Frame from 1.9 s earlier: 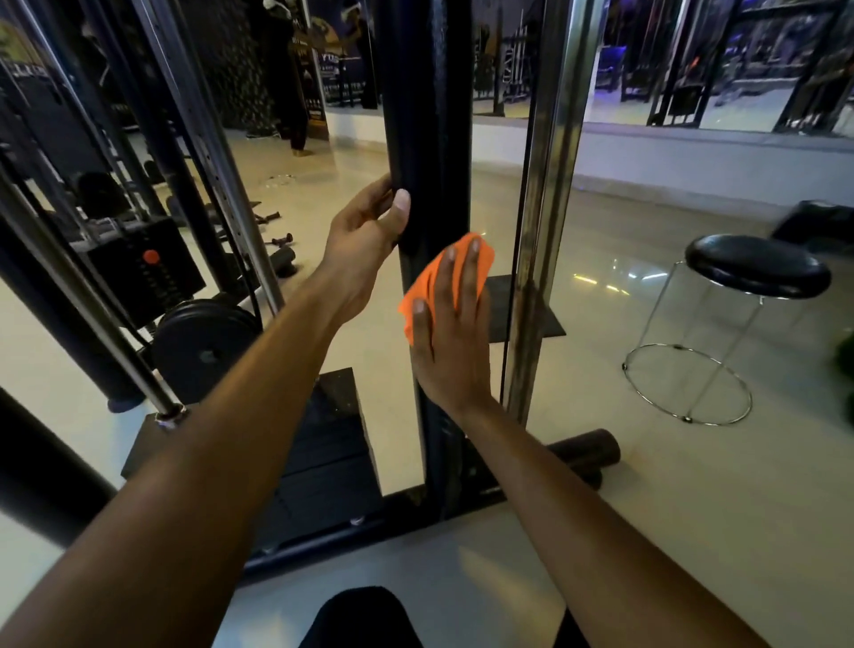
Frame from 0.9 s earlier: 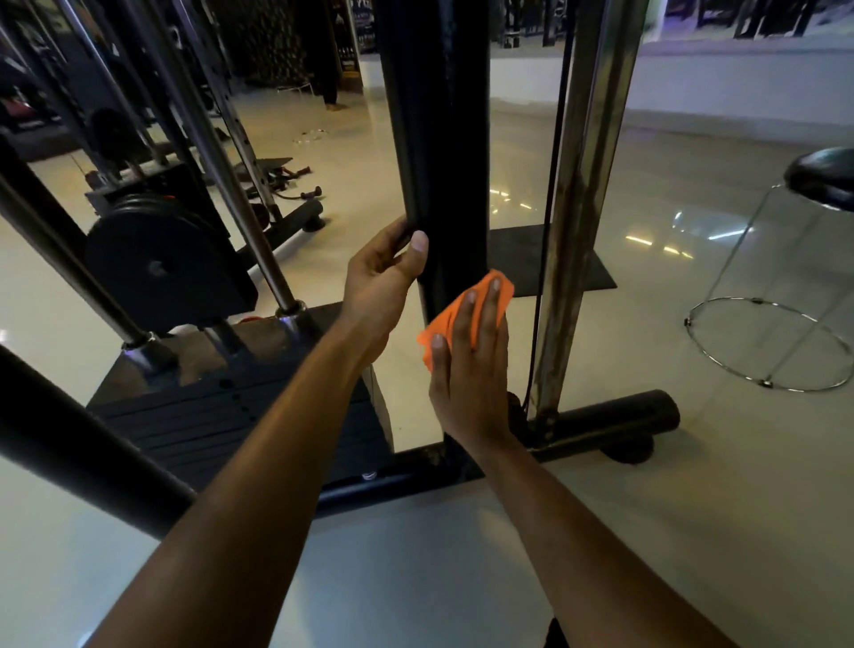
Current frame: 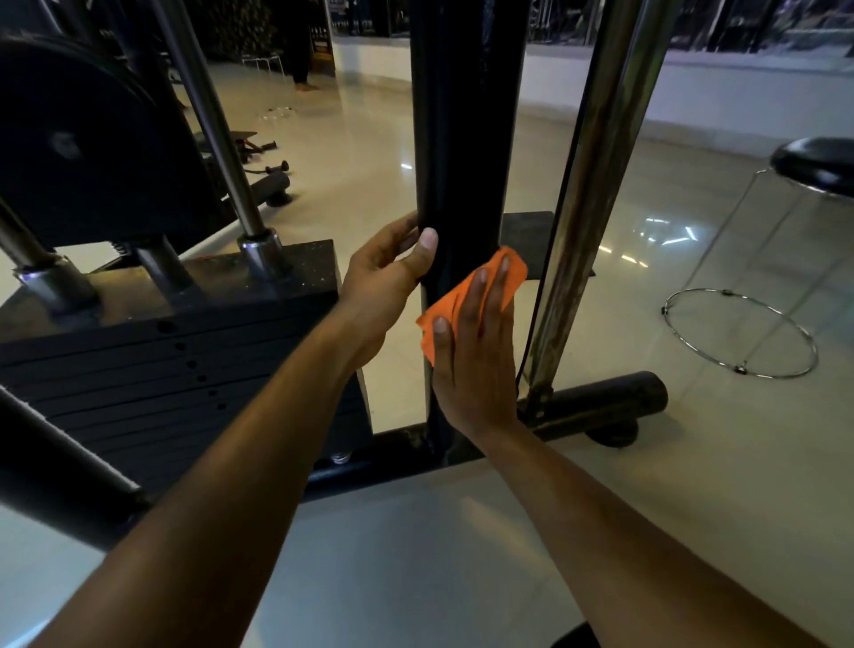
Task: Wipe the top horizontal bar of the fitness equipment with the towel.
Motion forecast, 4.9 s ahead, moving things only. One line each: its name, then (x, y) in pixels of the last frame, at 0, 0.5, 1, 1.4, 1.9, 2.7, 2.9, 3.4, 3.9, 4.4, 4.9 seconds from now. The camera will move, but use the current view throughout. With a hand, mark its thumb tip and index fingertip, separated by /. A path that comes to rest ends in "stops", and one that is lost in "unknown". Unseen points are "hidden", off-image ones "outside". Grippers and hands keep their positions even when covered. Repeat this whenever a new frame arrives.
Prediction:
orange towel: (471, 299) (468, 305) (468, 313) (464, 352) (465, 384) (465, 431) (466, 433) (473, 440) (477, 439) (476, 438) (485, 438)
left hand: (432, 238)/(430, 210) (428, 248)/(424, 223) (428, 265)/(426, 237) (433, 307)/(436, 292) (430, 347)/(426, 320) (431, 391)/(426, 364) (433, 398)/(429, 377) (433, 406)/(430, 386) stops
right hand: (438, 321)/(489, 267) (434, 325)/(487, 278) (434, 333)/(482, 289) (437, 371)/(478, 330) (441, 403)/(479, 366) (440, 444)/(475, 415) (440, 451)/(474, 422) (445, 458)/(481, 428) (446, 455)/(484, 427) (443, 452)/(483, 423) (452, 448)/(489, 420)

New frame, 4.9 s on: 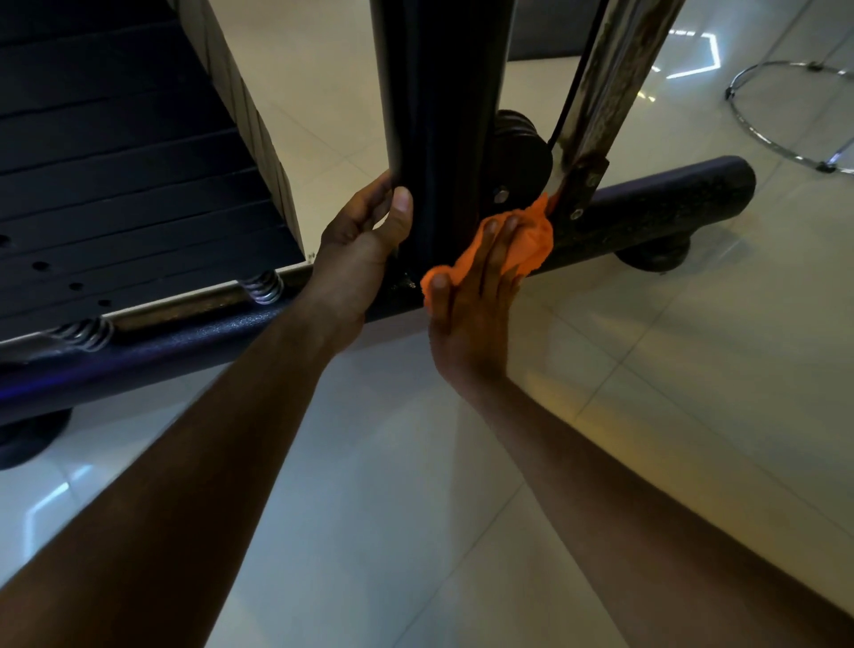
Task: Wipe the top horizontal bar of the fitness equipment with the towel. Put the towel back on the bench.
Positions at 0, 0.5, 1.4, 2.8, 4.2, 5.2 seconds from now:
orange towel: (492, 253) (494, 256) (495, 262) (678, 294) hidden hidden
left hand: (409, 199)/(400, 177) (408, 200)/(401, 175) (417, 204)/(398, 172) (537, 296)/(470, 231) unknown
right hand: (441, 271)/(500, 224) (455, 261)/(506, 229) (449, 265)/(507, 232) (636, 351)/(640, 260) unknown

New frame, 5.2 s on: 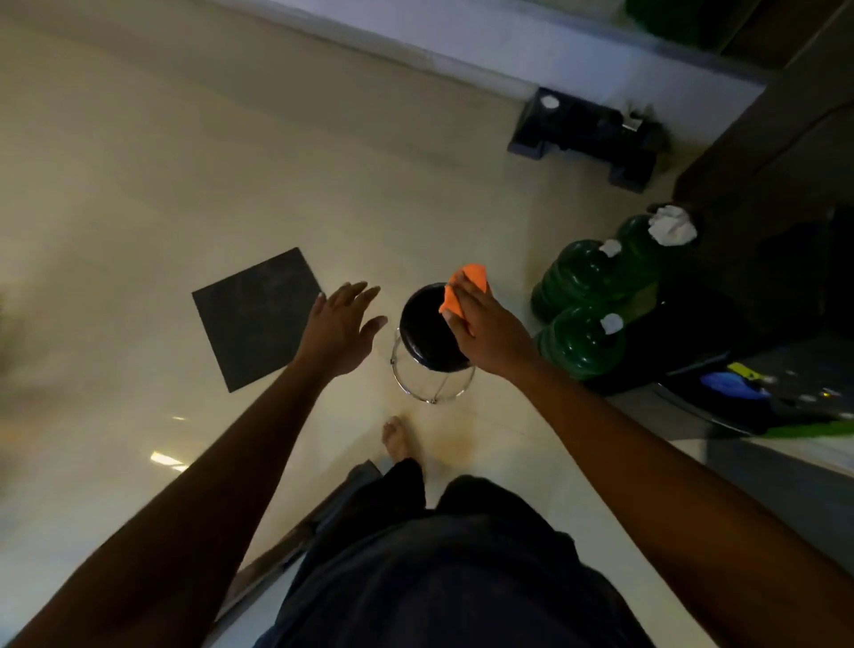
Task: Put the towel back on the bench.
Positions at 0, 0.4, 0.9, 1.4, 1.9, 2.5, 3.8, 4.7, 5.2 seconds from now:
orange towel: (466, 289) (407, 155) (426, 84) (447, 124) (326, 169) (307, 169) (325, 148) (318, 161) (321, 164)
left hand: (381, 317)/(373, 285) (330, 177)/(325, 153) (359, 68)/(367, 54) (435, 81)/(460, 82) (365, 136)/(392, 152) (300, 145)/(335, 167) (327, 137)/(335, 152) (345, 124)/(343, 117) (360, 121)/(363, 133)
right hand: (449, 313)/(455, 284) (394, 175)/(402, 155) (406, 92)/(426, 82) (430, 110)/(460, 124) (326, 146)/(347, 173) (302, 183)/(316, 198) (315, 159)/(338, 174) (318, 186)/(320, 207) (313, 197)/(323, 222)

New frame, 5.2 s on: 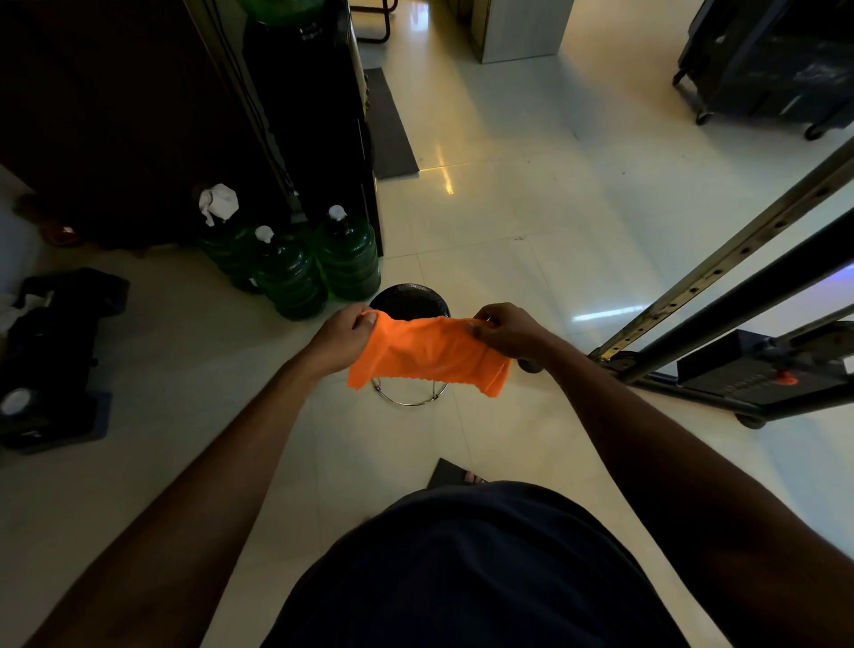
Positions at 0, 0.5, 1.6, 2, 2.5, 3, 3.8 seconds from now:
orange towel: (427, 351) (436, 354) (424, 382) (405, 399) (420, 334) (409, 320) (426, 261)
left hand: (379, 314)/(381, 318) (361, 330)/(370, 328) (415, 354)/(416, 356) (399, 370)/(396, 369) (378, 325)/(385, 314) (393, 305)/(395, 312) (407, 246)/(393, 244)
right hand: (471, 322)/(475, 320) (493, 343)/(498, 330) (431, 360)/(434, 359) (422, 361)/(410, 360) (463, 320)/(422, 337) (408, 308)/(418, 310) (445, 253)/(445, 253)

